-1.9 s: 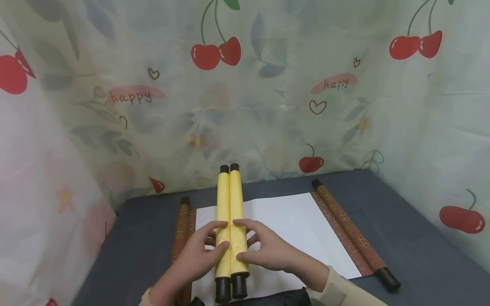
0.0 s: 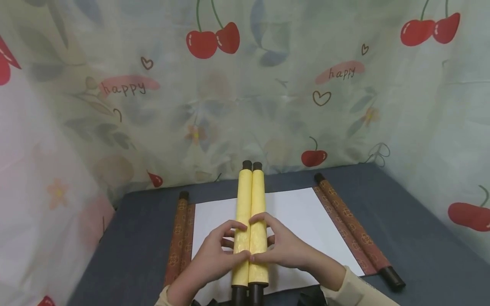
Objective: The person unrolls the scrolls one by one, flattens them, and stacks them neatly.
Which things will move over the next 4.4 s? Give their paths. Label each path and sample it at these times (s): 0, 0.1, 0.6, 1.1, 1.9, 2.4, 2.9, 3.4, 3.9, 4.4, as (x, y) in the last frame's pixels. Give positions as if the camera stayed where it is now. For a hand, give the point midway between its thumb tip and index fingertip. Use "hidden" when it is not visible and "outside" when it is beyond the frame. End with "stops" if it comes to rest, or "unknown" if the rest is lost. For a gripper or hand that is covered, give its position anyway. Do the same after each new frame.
left hand: (250, 237) (250, 240) (240, 234) (236, 225) (231, 227) (227, 228) (220, 221) (219, 224) (214, 219) (216, 220)
right hand: (249, 236) (249, 236) (256, 235) (256, 227) (265, 225) (270, 223) (274, 216) (276, 218) (281, 209) (283, 211)

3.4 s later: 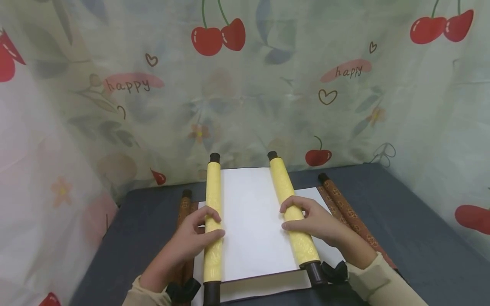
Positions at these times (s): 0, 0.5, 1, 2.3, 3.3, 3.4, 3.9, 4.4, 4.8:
yellow scroll with black ends: (253, 219) (251, 218) (253, 217) (253, 210) stops
left hand: (223, 223) (217, 219) (220, 220) (201, 212) (200, 211) (200, 209) (192, 206) (192, 208) (189, 204)
right hand: (280, 218) (285, 209) (287, 211) (300, 195) (307, 191) (309, 189) (317, 184) (317, 191) (322, 188)

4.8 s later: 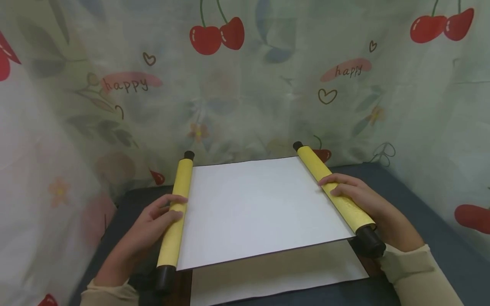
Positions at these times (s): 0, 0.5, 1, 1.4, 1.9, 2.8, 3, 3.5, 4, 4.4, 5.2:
yellow scroll with black ends: (255, 207) (255, 207) (252, 204) (252, 205) (252, 204) (252, 203) (251, 205) (257, 203) (258, 203) (261, 203) (265, 205)
left hand: (188, 205) (189, 208) (176, 203) (176, 204) (172, 204) (164, 202) (165, 203) (161, 202) (161, 204) (161, 204) (166, 207)
right hand: (322, 188) (321, 190) (329, 182) (327, 185) (334, 181) (343, 178) (342, 178) (351, 174) (353, 174) (355, 175) (361, 177)

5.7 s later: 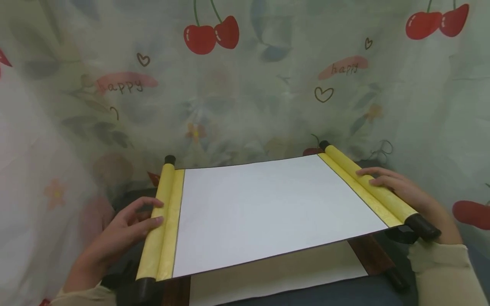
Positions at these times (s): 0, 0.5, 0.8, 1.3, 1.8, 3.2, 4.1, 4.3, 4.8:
yellow scroll with black ends: (264, 207) (267, 209) (269, 214) (276, 224) (275, 229) (271, 236) (273, 236) stops
left hand: (166, 210) (170, 211) (175, 215) (185, 224) (188, 230) (195, 240) (195, 245) stops
right hand: (359, 176) (359, 179) (360, 184) (362, 193) (360, 197) (369, 219) (375, 224) (375, 227) (375, 229)

